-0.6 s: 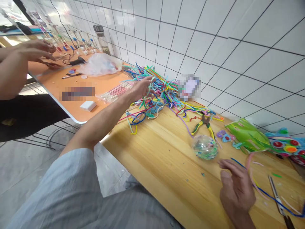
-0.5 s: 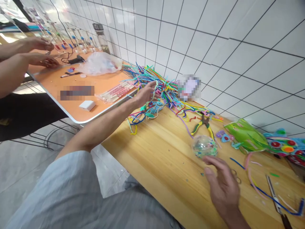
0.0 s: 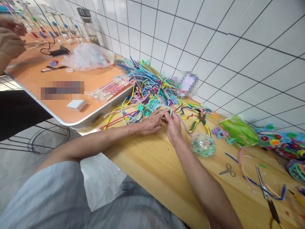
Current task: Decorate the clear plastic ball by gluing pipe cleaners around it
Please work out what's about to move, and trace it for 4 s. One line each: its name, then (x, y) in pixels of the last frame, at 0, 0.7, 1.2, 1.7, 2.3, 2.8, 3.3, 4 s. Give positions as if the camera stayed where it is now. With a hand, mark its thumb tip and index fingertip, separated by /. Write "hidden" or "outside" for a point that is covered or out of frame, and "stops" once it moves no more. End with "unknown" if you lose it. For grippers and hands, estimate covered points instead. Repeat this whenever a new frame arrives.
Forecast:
pale green pipe cleaner: (167, 111) (163, 121) (150, 141) (153, 143) stops
light blue pipe cleaner: hidden hidden hidden hidden (160, 110) (174, 124) (170, 166) (169, 184)
left hand: (163, 128)/(170, 111) (152, 108)/(154, 110) (145, 94)/(145, 99) (145, 94)/(141, 97) (157, 115)/(155, 117) (144, 103)/(144, 106) (138, 89)/(139, 92) (135, 75)/(132, 68)
right hand: (165, 112)/(164, 112) (187, 119)/(180, 125) (169, 151)/(166, 141) (165, 154)/(164, 143) (163, 107)/(160, 110) (194, 115)/(188, 118) (183, 141)/(178, 139) (170, 147)/(168, 151)

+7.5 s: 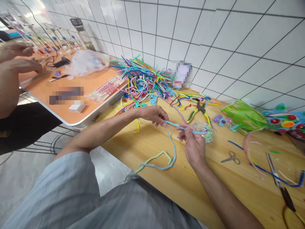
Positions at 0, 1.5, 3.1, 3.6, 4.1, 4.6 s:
pale green pipe cleaner: (152, 158) (152, 158) (152, 158) (152, 158) (144, 163) (139, 116)
light blue pipe cleaner: (169, 166) (169, 166) (169, 166) (169, 166) (169, 167) (156, 110)
light blue pipe cleaner: (179, 127) (158, 133) (153, 137) (153, 137) (152, 127) hidden
light blue pipe cleaner: hidden hidden (155, 89) (160, 99) (195, 137) (193, 145)
left hand: (165, 128)/(164, 127) (137, 69)/(137, 68) (154, 93)/(155, 96) (154, 88)/(157, 82) (167, 158)/(176, 140) (156, 114)/(157, 107)
right hand: (186, 126)/(179, 126) (163, 143)/(157, 139) (153, 89)/(153, 92) (162, 106)/(161, 108) (194, 145)/(190, 143) (198, 155)/(191, 153)

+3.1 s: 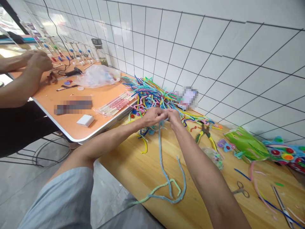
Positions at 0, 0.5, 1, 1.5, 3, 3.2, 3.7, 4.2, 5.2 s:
pale green pipe cleaner: (157, 188) (157, 188) (151, 191) (147, 134) (170, 138) stops
light blue pipe cleaner: (178, 200) (178, 200) (181, 199) (164, 129) (162, 135) stops
light blue pipe cleaner: (161, 160) (161, 160) (161, 148) hidden (164, 129) stops
light blue pipe cleaner: (164, 109) (173, 122) (209, 167) (205, 174) (195, 178) (200, 183) (216, 199) (239, 200) (294, 211)
left hand: (164, 114)/(163, 116) (161, 107)/(164, 101) (177, 188)/(186, 166) (164, 134)/(165, 127) (177, 131)/(176, 130) (193, 179)/(189, 168) (195, 187)/(187, 190) (208, 191)/(197, 196) (232, 211)/(219, 217)
right hand: (162, 110)/(162, 112) (175, 131)/(172, 131) (211, 178)/(204, 173) (214, 190)/(205, 184) (204, 190)/(197, 187) (207, 190)/(200, 187) (247, 218)/(240, 222) (279, 214)/(270, 211) (230, 195)/(222, 196)

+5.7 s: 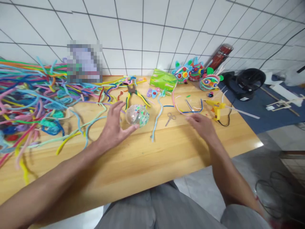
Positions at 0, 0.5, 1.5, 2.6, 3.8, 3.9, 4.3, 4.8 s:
yellow hot glue gun: (215, 106) (218, 107) (165, 103) (162, 107) (161, 108) (161, 108) (161, 108) (168, 101)
left hand: (138, 125)/(128, 102) (144, 127)/(136, 107) (143, 127)/(128, 105) (143, 128)/(130, 104) (143, 128)/(131, 105) (143, 128)/(131, 105) (144, 128)/(131, 105) (144, 130)/(132, 107)
right hand: (188, 118)/(189, 123) (211, 114)/(217, 118) (160, 109)/(161, 105) (161, 112)/(160, 107) (161, 112)/(159, 107) (161, 112)/(159, 107) (162, 111)/(159, 107) (165, 107)/(163, 105)

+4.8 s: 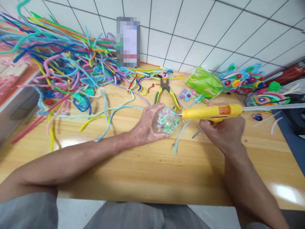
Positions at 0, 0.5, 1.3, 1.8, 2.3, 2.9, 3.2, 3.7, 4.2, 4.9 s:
yellow hot glue gun: (213, 113) (213, 110) (207, 113) (201, 118) (199, 118) (199, 119) (199, 118) (201, 117) (201, 116) (240, 102)
left hand: (168, 136)/(166, 107) (170, 146)/(167, 114) (169, 136)/(167, 110) (168, 133)/(167, 106) (168, 133)/(169, 108) (168, 133)/(169, 109) (168, 133)/(169, 109) (168, 132)/(169, 109) (168, 133)/(169, 109) (166, 130)/(166, 107)
right hand: (204, 118)/(201, 115) (205, 116)/(207, 120) (202, 118)/(201, 112) (197, 122)/(195, 117) (197, 122)/(194, 116) (192, 122)/(193, 116) (196, 123)/(194, 116) (198, 121)/(197, 117) (197, 121)/(198, 116) (220, 110)/(226, 113)

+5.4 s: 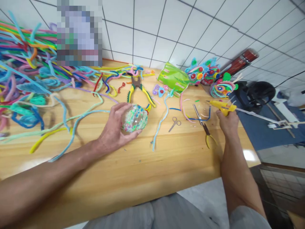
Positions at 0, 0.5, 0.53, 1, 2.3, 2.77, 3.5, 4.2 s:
light blue pipe cleaner: (165, 115) (165, 115) (165, 115) (165, 115) (150, 85) (152, 87) (156, 75) (155, 75)
left hand: (140, 130)/(134, 105) (141, 130)/(135, 106) (141, 130)/(135, 105) (140, 129)/(135, 107) (142, 130)/(137, 109) (141, 130)/(136, 108) (142, 131)/(137, 109) (134, 125)/(135, 108)

